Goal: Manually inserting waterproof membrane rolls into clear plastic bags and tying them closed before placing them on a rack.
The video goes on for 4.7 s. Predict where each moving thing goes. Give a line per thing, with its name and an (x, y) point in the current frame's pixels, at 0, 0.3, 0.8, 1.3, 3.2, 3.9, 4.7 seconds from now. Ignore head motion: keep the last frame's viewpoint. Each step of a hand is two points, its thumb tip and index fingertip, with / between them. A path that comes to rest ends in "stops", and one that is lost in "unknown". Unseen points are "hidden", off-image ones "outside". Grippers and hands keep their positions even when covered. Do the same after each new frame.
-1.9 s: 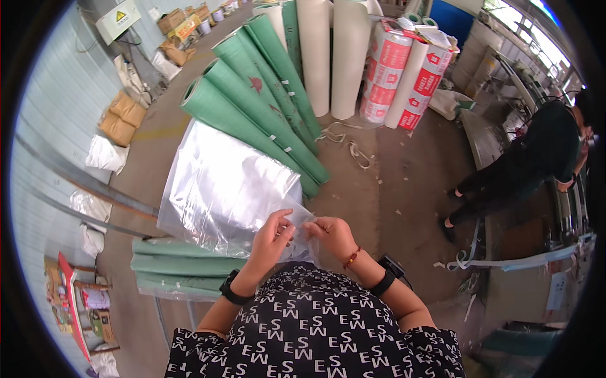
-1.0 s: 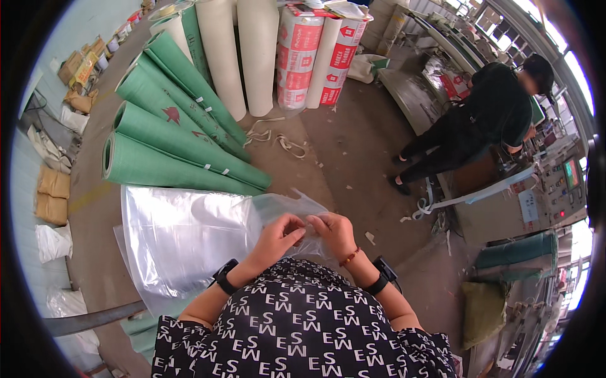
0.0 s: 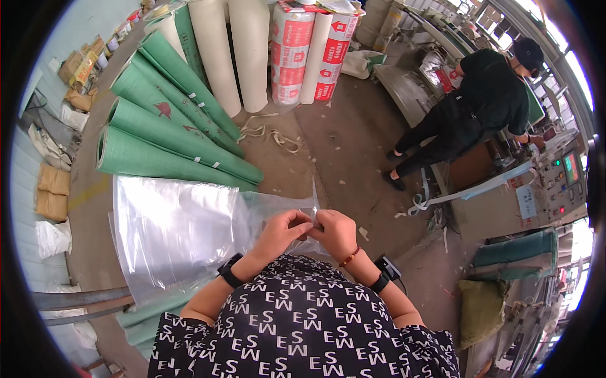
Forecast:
green membrane roll: (169, 164) (169, 164) (169, 164) (170, 158) (342, 251) (227, 203) (369, 242)
clear plastic bag: (275, 215) (278, 219) (229, 227) (333, 248) (391, 246) (237, 200) (363, 195)
left hand: (306, 222)/(308, 221) (293, 218)/(300, 219) (175, 201)/(174, 197) (123, 136)/(112, 133) (337, 298)/(340, 291) (291, 240)/(288, 237) (368, 218)/(363, 214)
right hand: (307, 226)/(321, 225) (310, 228)/(318, 231) (306, 205)/(296, 211) (445, 262)/(443, 258) (402, 307)/(400, 304) (331, 234)/(329, 233) (387, 224)/(383, 227)

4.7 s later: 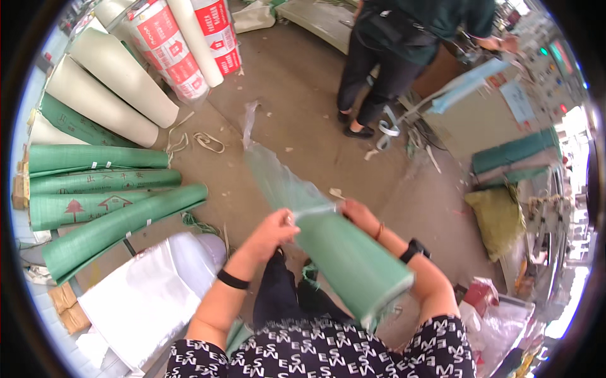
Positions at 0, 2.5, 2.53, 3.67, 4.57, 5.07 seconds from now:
green membrane roll: (327, 236) outside outside outside (330, 370) (336, 353)
clear plastic bag: (289, 189) hidden hidden outside (311, 355) outside

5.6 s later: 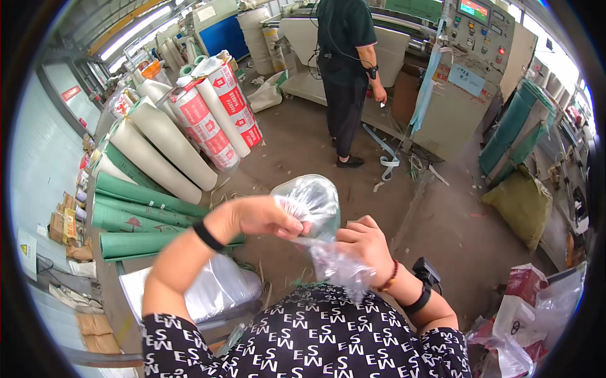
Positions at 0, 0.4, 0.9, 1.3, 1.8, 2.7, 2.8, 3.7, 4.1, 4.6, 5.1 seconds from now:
green membrane roll: (311, 208) (329, 213) (348, 252) (332, 259) (331, 259) (338, 248) (344, 248) (312, 274) (299, 276) (314, 294) (351, 272)
clear plastic bag: (317, 232) (328, 221) (338, 233) (329, 248) (330, 240) (332, 232) (338, 240) (308, 263) (296, 268) (318, 290) (361, 268)
left hand: (303, 228)/(304, 231) (299, 215)/(304, 207) (325, 236)/(331, 229) (309, 240)/(319, 209) (322, 231)/(333, 197) (320, 226)/(316, 209) (316, 224)/(313, 207) (295, 244)/(302, 239) (274, 254)/(278, 241) (294, 277)/(294, 265) (348, 256)/(345, 243)
right hand: (334, 261)/(329, 249) (336, 242)/(326, 226) (327, 212)/(330, 191) (321, 240)/(327, 223) (331, 235)/(333, 225) (336, 222)/(331, 205) (336, 229)/(328, 209) (291, 244)/(294, 237) (282, 265)/(276, 247) (316, 292)/(295, 272) (385, 259)/(357, 252)

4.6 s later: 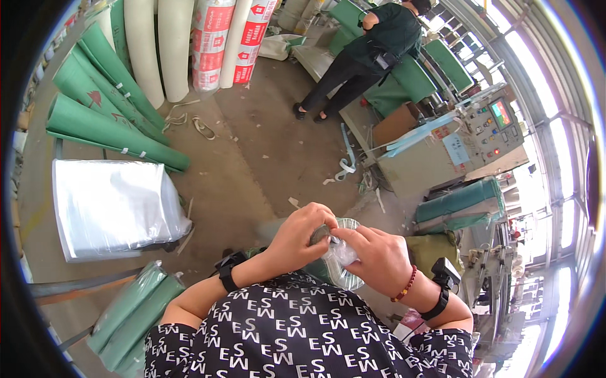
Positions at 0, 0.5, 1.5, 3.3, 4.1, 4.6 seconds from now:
green membrane roll: (327, 260) (373, 258) (364, 298) (166, 360) stops
clear plastic bag: (336, 257) (384, 257) (364, 298) (166, 360) stops
left hand: (327, 239)/(332, 227) (372, 234)/(375, 222) (278, 293)/(287, 266) (218, 355)/(221, 353) (189, 294)/(194, 292) (93, 237)/(77, 226)
right hand: (347, 258)/(339, 234) (395, 246)/(381, 233) (520, 243)/(506, 226) (223, 208)/(226, 205) (193, 212)/(193, 210) (183, 195)/(183, 197)

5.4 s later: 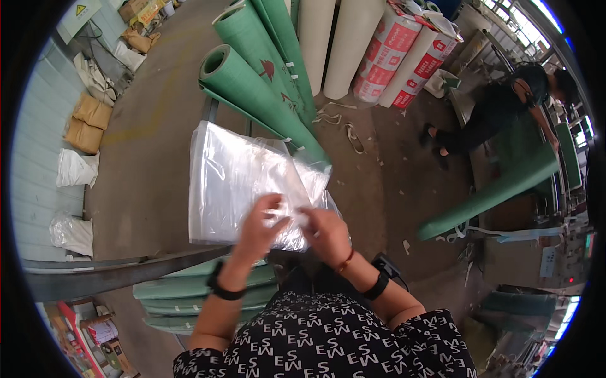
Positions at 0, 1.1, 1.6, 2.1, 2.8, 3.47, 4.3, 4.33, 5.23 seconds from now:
green membrane roll: (497, 194) (497, 194) (497, 194) (497, 194) (497, 194) (497, 194) (478, 314) (474, 323) (454, 295)
clear plastic bag: (260, 194) (321, 237) (353, 248) (357, 273) (373, 254) (419, 271) (480, 254) (477, 254) (443, 266)
left hand: (274, 209)/(270, 199) (432, 272)/(429, 270) (477, 270)/(475, 261) (476, 256)/(474, 258) (438, 276)/(442, 278) (528, 220)/(538, 202) (489, 340)/(497, 330) (491, 343)/(499, 333) (452, 321)/(455, 316)
right hand: (305, 229)/(304, 211) (443, 272)/(439, 272) (464, 274)/(463, 274) (463, 282)/(463, 281) (474, 263)/(473, 268) (481, 305)/(479, 303) (516, 296)/(504, 294) (511, 302)/(500, 300) (475, 324)/(477, 321)

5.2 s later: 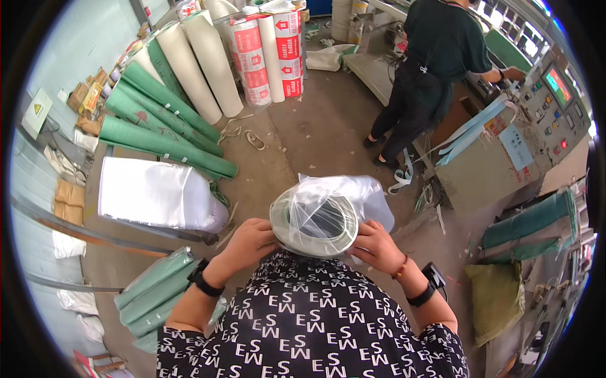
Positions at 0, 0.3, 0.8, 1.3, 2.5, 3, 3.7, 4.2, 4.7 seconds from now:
green membrane roll: (314, 225) (281, 204) (216, 160) (315, 215) (182, 258) (148, 279) (181, 263) (210, 265) (205, 278)
clear plastic bag: (336, 208) (312, 179) (230, 158) (306, 172) (183, 208) (232, 150) (183, 168) (219, 190) (185, 216)
left hand: (277, 247)/(280, 239) (278, 233)/(279, 223) (288, 236)/(287, 232) (300, 198)/(298, 202) (97, 222)/(97, 153) (176, 173)/(166, 150) (243, 208)/(250, 186) (227, 216)/(235, 207) (197, 221)/(246, 224)
right hand: (351, 253)/(352, 249) (325, 235)/(325, 233) (312, 233)/(312, 235) (331, 204)/(330, 207) (392, 155)/(386, 77) (271, 166)/(292, 110) (170, 147)/(169, 142) (182, 240)/(161, 214) (171, 228)/(162, 204)

